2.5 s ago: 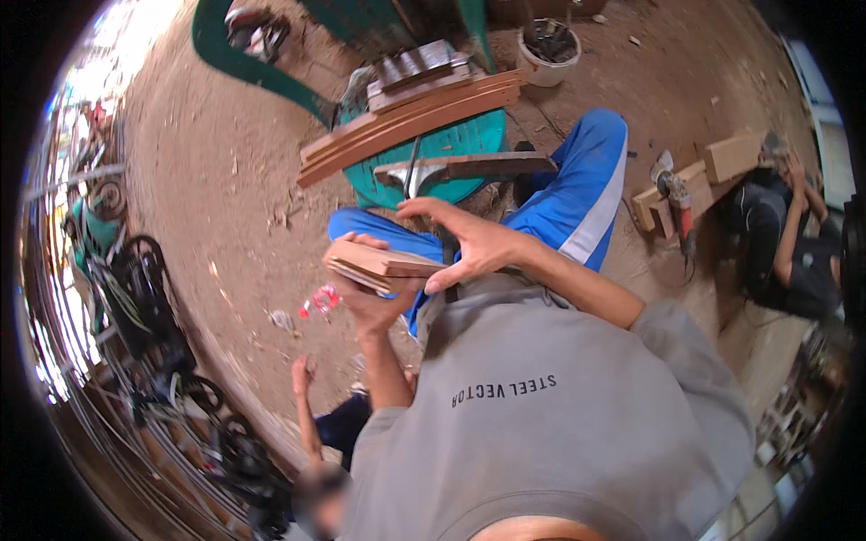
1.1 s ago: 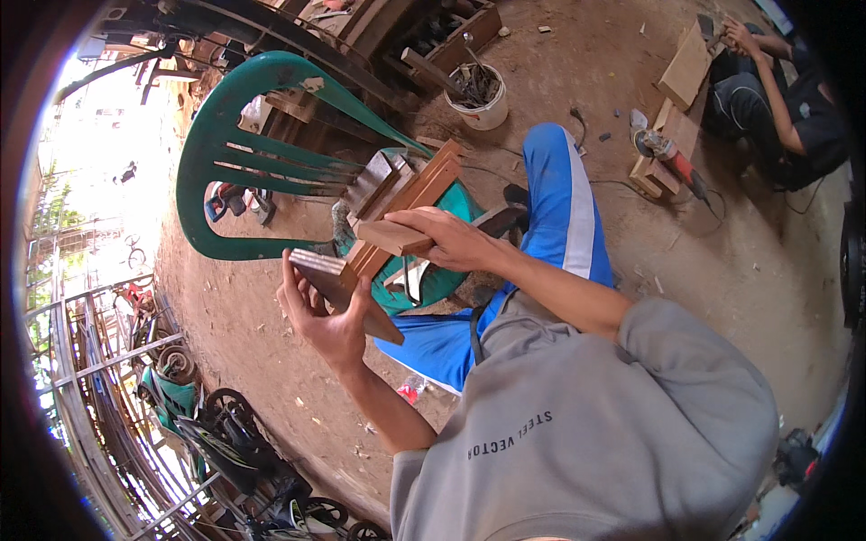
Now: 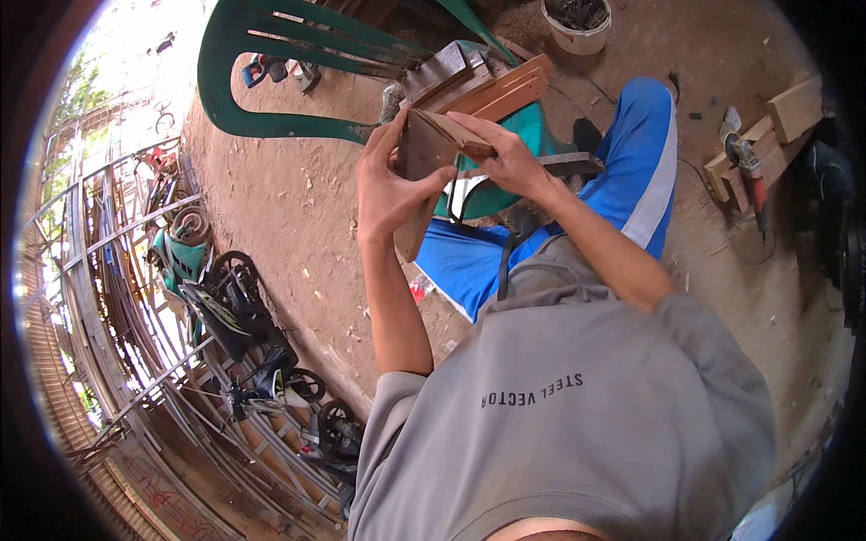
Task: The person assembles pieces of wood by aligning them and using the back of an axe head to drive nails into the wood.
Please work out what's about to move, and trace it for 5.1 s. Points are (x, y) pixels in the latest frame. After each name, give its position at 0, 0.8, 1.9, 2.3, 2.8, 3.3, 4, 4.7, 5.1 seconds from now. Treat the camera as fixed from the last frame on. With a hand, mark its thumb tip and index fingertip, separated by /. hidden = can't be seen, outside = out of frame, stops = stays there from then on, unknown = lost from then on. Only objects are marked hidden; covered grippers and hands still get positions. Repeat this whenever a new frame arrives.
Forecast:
dark brown wooden panel: (421, 169) (439, 172) (460, 155) (447, 167) (450, 167) (475, 192) (568, 202) (563, 219) (529, 213)
light reddish wooden board: (457, 135) (473, 144) (508, 140) (497, 158) (482, 138) (508, 140) (521, 155) hidden hidden
left hand: (454, 171)/(411, 110) (474, 173)/(428, 109) (494, 168)/(445, 109) (469, 188)/(437, 123) (476, 190)/(446, 121) (497, 187)/(472, 135) (549, 166)/(538, 137) (546, 167)/(534, 146) (499, 149)/(494, 135)
right hand: (482, 155)/(458, 114) (490, 160)/(466, 121) (503, 162)/(485, 117) (480, 183)/(477, 143) (469, 171)/(486, 160) (501, 179)/(513, 164) (586, 133)/(571, 125) (583, 135)/(564, 129) (543, 129)/(530, 121)

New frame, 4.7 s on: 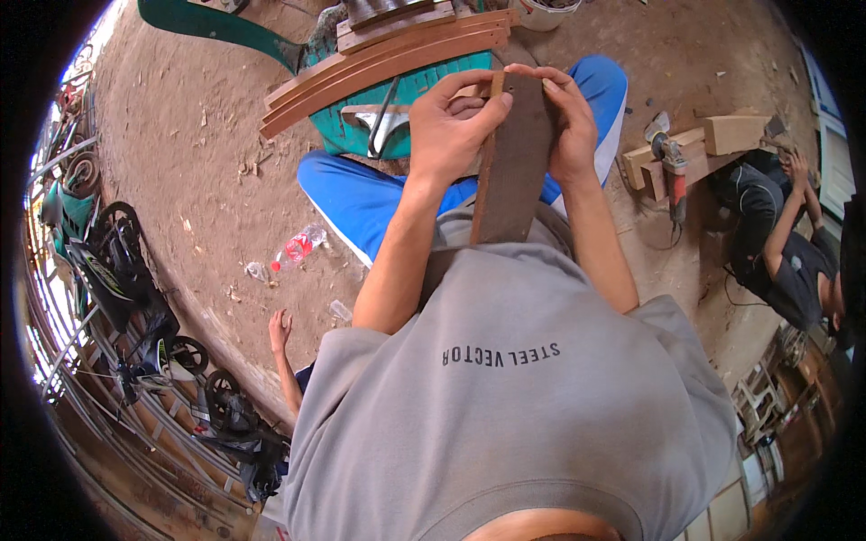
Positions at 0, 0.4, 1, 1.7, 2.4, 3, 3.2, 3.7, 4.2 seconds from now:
dark brown wooden panel: (514, 160) (477, 148) (439, 159) (462, 157) (436, 166) (371, 125) (376, 121) (420, 89) (314, 149)
left hand: (513, 101)/(500, 79) (462, 72)/(456, 60) (412, 84)/(403, 57) (416, 65)/(422, 56) (430, 58)/(437, 52) (414, 43)/(423, 37) (411, 42)/(411, 26) (431, 125)/(413, 37) (432, 111)/(415, 32)
right hand: (554, 82)/(534, 72) (516, 64)/(503, 54) (471, 74)/(460, 66) (479, 61)/(467, 59) (468, 68)/(482, 72) (434, 61)/(451, 71) stops

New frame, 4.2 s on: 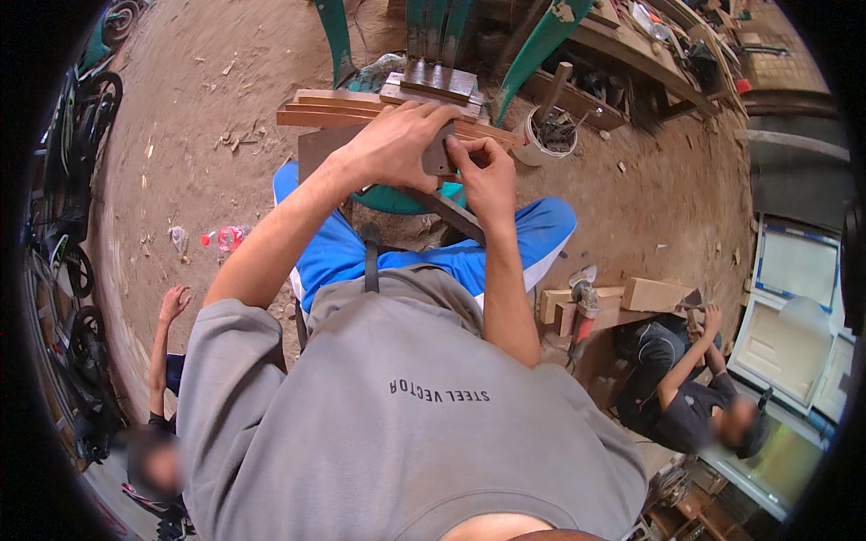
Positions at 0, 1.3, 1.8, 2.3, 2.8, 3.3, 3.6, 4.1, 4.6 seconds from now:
dark brown wooden panel: (332, 151) (433, 150) (431, 150) (431, 148) (420, 150) (430, 152) (433, 151) (445, 151) (438, 154)
right hand: (453, 141)/(458, 152) (447, 143)/(453, 153) (447, 142)/(452, 151) (533, 145)/(533, 149) (532, 134)/(533, 135) (528, 136)/(535, 136) (533, 128)/(540, 133) (546, 137)/(547, 139) (560, 133)/(557, 132)

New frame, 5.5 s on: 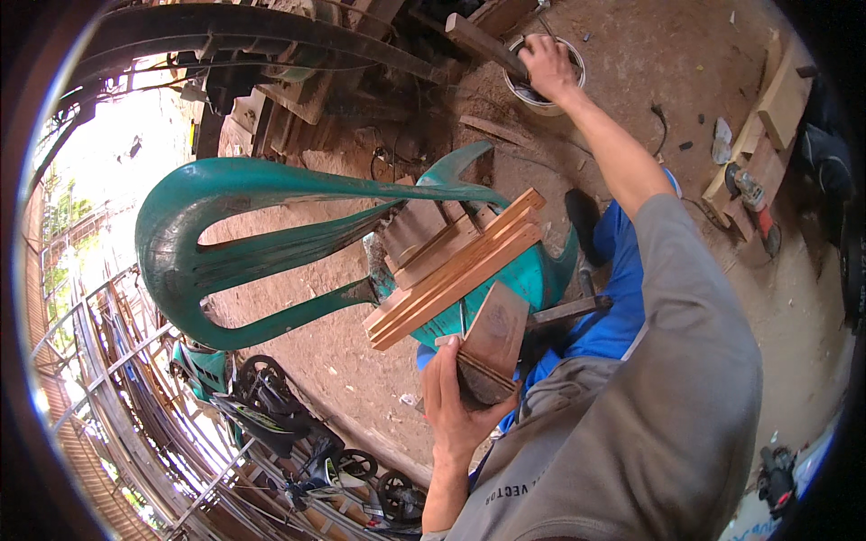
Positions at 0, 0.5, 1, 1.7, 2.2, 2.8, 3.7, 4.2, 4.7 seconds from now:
dark brown wooden panel: (480, 387) (476, 386) (474, 375) (439, 416) (461, 395) (450, 379) (453, 374) (455, 367) (474, 363)
light reddish wooden board: (495, 329) (497, 325) (496, 327) hidden hidden hidden hidden hidden (500, 350)
small metal nail: hidden hidden (494, 41) (541, 297) (524, 356) (519, 352) hidden hidden hidden
left hand: (514, 383)/(455, 340) (514, 383)/(453, 337) (514, 375)/(448, 330) (525, 352)/(456, 306) (536, 340)/(470, 303) (523, 340)/(467, 304) (522, 349)/(459, 295) (525, 345)/(461, 303) (493, 358)/(440, 290)
right hand: (536, 59)/(533, 56) (533, 76)/(530, 71) (502, 26)/(497, 24) (547, 299)/(542, 279) (532, 364)/(524, 352) (533, 355)/(525, 352) (515, 355)/(506, 323) (516, 334)/(504, 307) (508, 357)/(493, 299)

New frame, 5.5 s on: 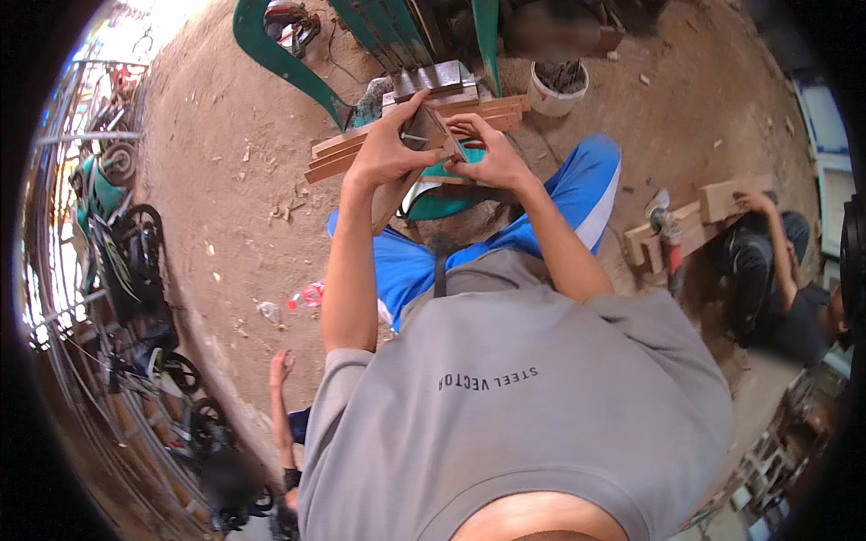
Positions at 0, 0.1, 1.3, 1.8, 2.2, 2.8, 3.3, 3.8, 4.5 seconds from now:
dark brown wooden panel: (417, 142) (421, 142) (422, 181) (417, 202) (425, 208) (404, 207) (388, 206) (397, 195) (450, 200)
left hand: (444, 154)/(436, 92) (445, 155)/(436, 91) (408, 106)/(419, 112) (438, 116)/(425, 127) (465, 132)/(421, 125) (459, 146)/(422, 131) (459, 149)/(431, 127) (488, 138)/(449, 116) (484, 150)/(454, 101)
right hand: (455, 166)/(456, 119) (453, 166)/(456, 119) (445, 169)/(450, 129) (450, 177)/(452, 142) (450, 171)/(460, 133) (442, 157)/(443, 146) (449, 153)/(454, 146) (467, 139)/(472, 122) (486, 125)/(481, 113)

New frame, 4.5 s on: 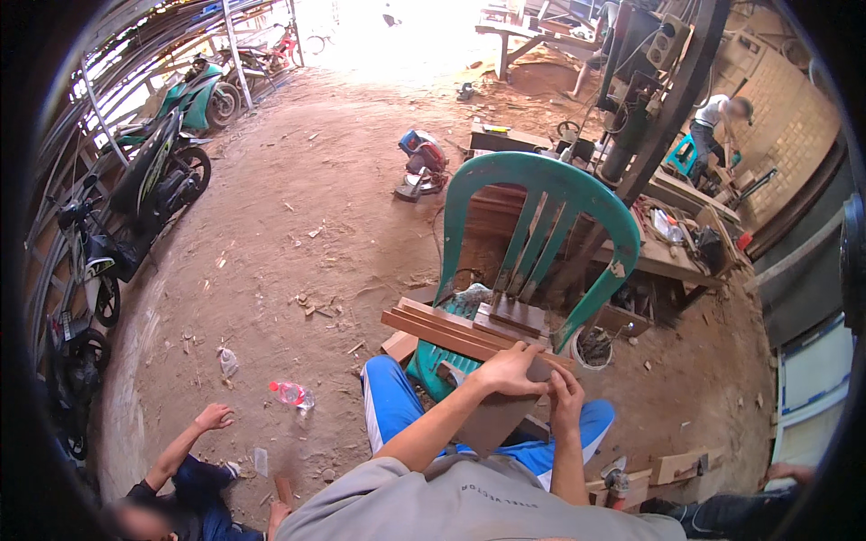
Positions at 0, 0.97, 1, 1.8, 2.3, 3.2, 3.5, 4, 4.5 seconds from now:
dark brown wooden panel: (501, 410) (511, 411) (513, 409) (531, 409) (523, 428) (495, 394) (491, 386) (493, 399) (539, 375)
left hand: (547, 389)/(542, 344) (543, 364)/(536, 338) (543, 364)/(535, 338) (551, 367)/(533, 346) (548, 399)/(531, 356) (552, 387)/(544, 352) (552, 387)/(550, 350) (553, 390)/(547, 354) (542, 385)/(542, 353)
right hand: (558, 374)/(554, 362) (558, 371)/(556, 356) (557, 370)/(555, 356) (574, 367)/(568, 354) (567, 373)/(564, 357) (572, 365)/(565, 351) (565, 372)/(574, 352) (569, 374)/(567, 365) (544, 379)/(552, 366)

